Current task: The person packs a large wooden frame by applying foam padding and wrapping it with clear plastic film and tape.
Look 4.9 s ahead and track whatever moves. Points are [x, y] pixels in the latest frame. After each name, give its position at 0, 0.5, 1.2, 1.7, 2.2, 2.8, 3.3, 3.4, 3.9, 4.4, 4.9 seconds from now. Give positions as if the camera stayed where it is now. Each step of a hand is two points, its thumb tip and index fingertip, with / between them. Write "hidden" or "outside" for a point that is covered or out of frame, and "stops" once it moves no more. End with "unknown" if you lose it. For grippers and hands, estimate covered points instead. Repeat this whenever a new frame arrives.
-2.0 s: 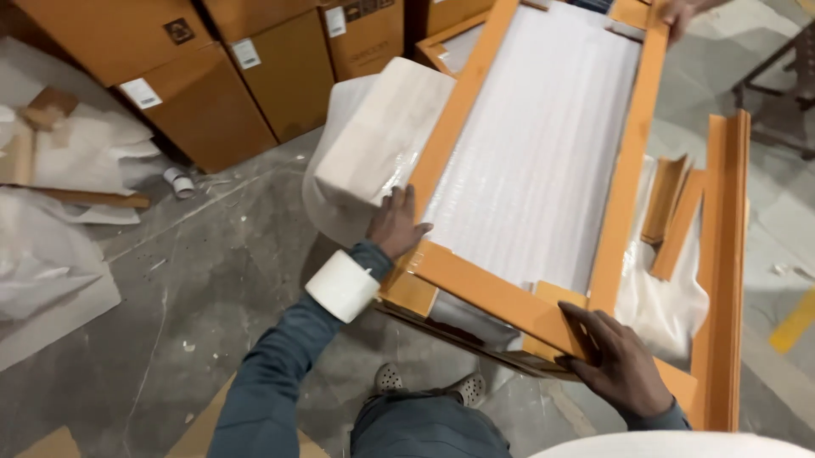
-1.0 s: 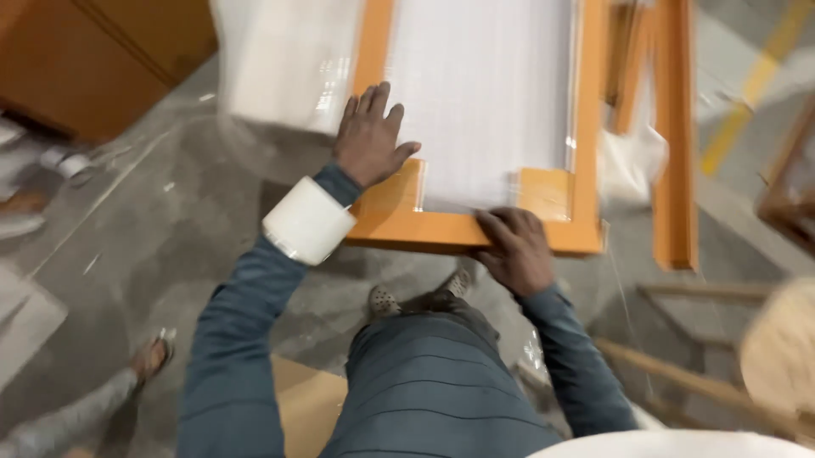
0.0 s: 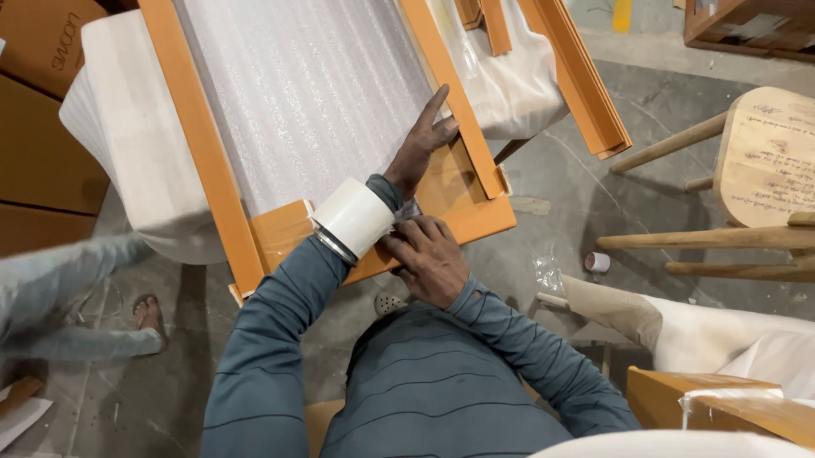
roll of clear packing tape: [353, 218] [385, 183] [378, 175] [165, 411] [249, 410] [281, 401] [344, 344] [349, 339] [363, 317] [360, 323] [365, 278]
foam-wrapped wooden frame: [318, 89] [318, 89] [318, 89] [318, 89] [286, 128] [294, 126] [310, 67] [315, 67] [341, 54] [331, 61] [327, 38]
short orange cardboard edge protector: [379, 258] [383, 261] [379, 249] [382, 235] [353, 247] [351, 255] [373, 243] [378, 242] [385, 240] [380, 240] [397, 233]
long orange cardboard edge protector: [197, 121] [197, 121] [197, 121] [197, 121] [197, 121] [197, 121] [196, 109] [211, 102] [224, 42] stops
long orange cardboard edge protector: [443, 76] [432, 68] [431, 81] [414, 70] [407, 74] [417, 92] [412, 15] [412, 7] outside outside outside
left hand: [455, 121]/[447, 82] [452, 91]/[447, 100] [441, 100]/[429, 105] [252, 323]/[192, 251] [277, 307]/[196, 290] [271, 309]/[205, 289] [239, 290]/[230, 294] [243, 291]/[237, 295] [253, 316]/[281, 294] [252, 312]/[250, 295] [243, 178]/[216, 165]
right hand: [403, 272]/[385, 234] [405, 274]/[390, 245] [410, 260]/[404, 222] [462, 218]/[476, 161] [455, 208]/[479, 157] [456, 225]/[448, 180] [466, 218]/[445, 220] [474, 220]/[448, 215] [484, 236]/[457, 204] [486, 232]/[467, 218] [422, 283]/[378, 247]

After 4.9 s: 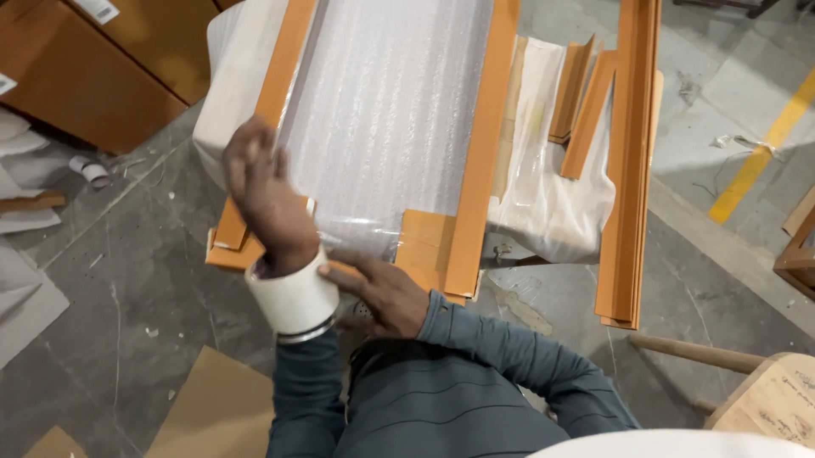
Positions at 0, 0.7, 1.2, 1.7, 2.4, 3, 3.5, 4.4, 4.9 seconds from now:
roll of clear packing tape: [294, 293] [379, 201] [407, 218] [414, 228] [410, 233] [402, 236] [402, 237] [380, 263] [365, 276]
short orange cardboard edge protector: [346, 275] [311, 278] stops
left hand: [250, 153]/[245, 130] [406, 208]/[422, 180] [402, 243]/[375, 200] [378, 238]/[372, 217] [373, 248]/[366, 233] [379, 244]/[378, 229] [371, 238]/[370, 234] [353, 233]/[351, 230] [160, 221]/[180, 227]
right hand: [342, 329]/[323, 275] [384, 252]/[419, 191] [403, 267]/[436, 225] [411, 271]/[442, 237] [407, 275]/[438, 236] [400, 276]/[415, 244] [405, 276]/[409, 244] [390, 305]/[382, 262] [382, 299]/[372, 273]

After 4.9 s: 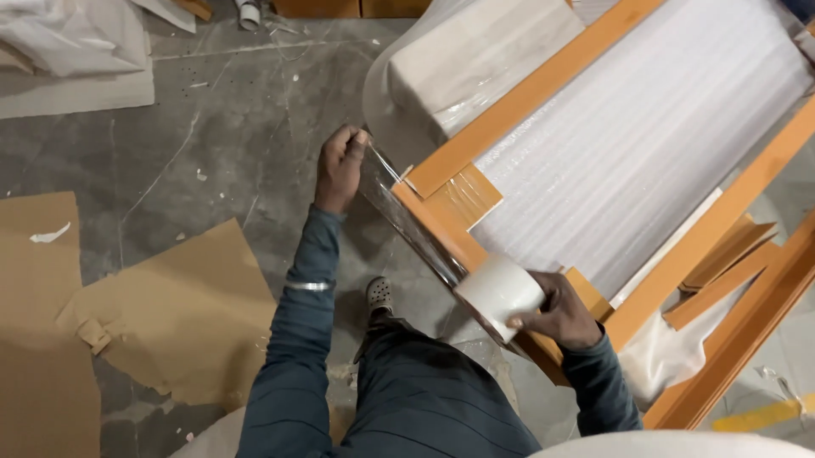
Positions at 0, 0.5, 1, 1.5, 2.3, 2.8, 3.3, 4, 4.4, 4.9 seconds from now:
roll of clear packing tape: [499, 296] [451, 226] [451, 221] [444, 220] [618, 414] [606, 410] [576, 398] [557, 397] [549, 375] [567, 390]
left hand: [365, 133]/[369, 146] [403, 187]/[402, 186] [383, 192]/[410, 188] [411, 167]/[424, 156] [379, 176]/[409, 176] [385, 185]/[418, 173] [372, 173]/[392, 165] [596, 441]/[604, 356] [548, 387]/[578, 356] [540, 384]/[572, 350]
right hand: [508, 327]/[501, 296] [448, 217]/[450, 214] [446, 218]/[445, 203] [447, 218]/[443, 212] [615, 380]/[611, 381] [617, 384]/[608, 396] [586, 378]/[586, 397] [569, 368]/[567, 384] [549, 370]/[552, 340] [564, 393]/[572, 351]

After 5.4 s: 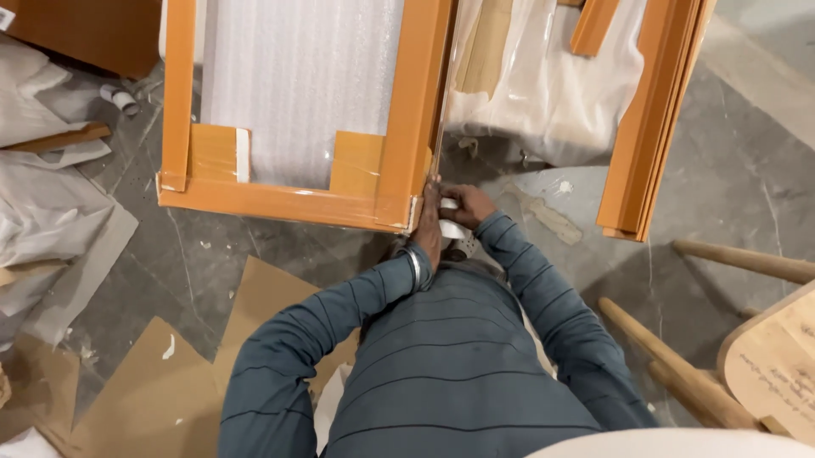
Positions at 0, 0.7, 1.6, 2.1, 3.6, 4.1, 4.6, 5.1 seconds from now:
roll of clear packing tape: [451, 220] [466, 241] [508, 222] [512, 224] [434, 263] [412, 269] [404, 269] [416, 265]
left hand: [428, 232]/[435, 197] [458, 202]/[455, 204] [476, 226]/[485, 209] [492, 250]/[476, 228] [486, 162]/[474, 151] [472, 110]/[504, 57] [470, 128]/[489, 122] [456, 187]/[415, 169]
right hand: [436, 213]/[437, 196] [454, 215]/[453, 193] [522, 207]/[515, 209] [535, 210]/[529, 211] [440, 268]/[497, 247] [429, 266]/[430, 256] [421, 266]/[422, 252] [427, 261]/[432, 249]

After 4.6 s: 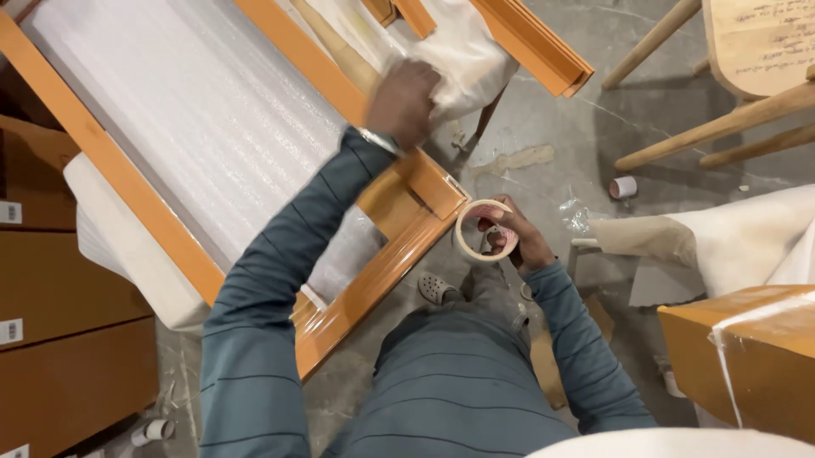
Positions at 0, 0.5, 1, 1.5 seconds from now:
roll of clear packing tape: [486, 230] [491, 223] [464, 280] [439, 264]
left hand: [433, 101]/[440, 87] [463, 141]/[424, 163] [471, 231]/[461, 205] [438, 274]/[443, 263]
right hand: [497, 211]/[485, 209] [496, 208]/[488, 205] [459, 247]/[458, 217] [439, 241]/[432, 229]

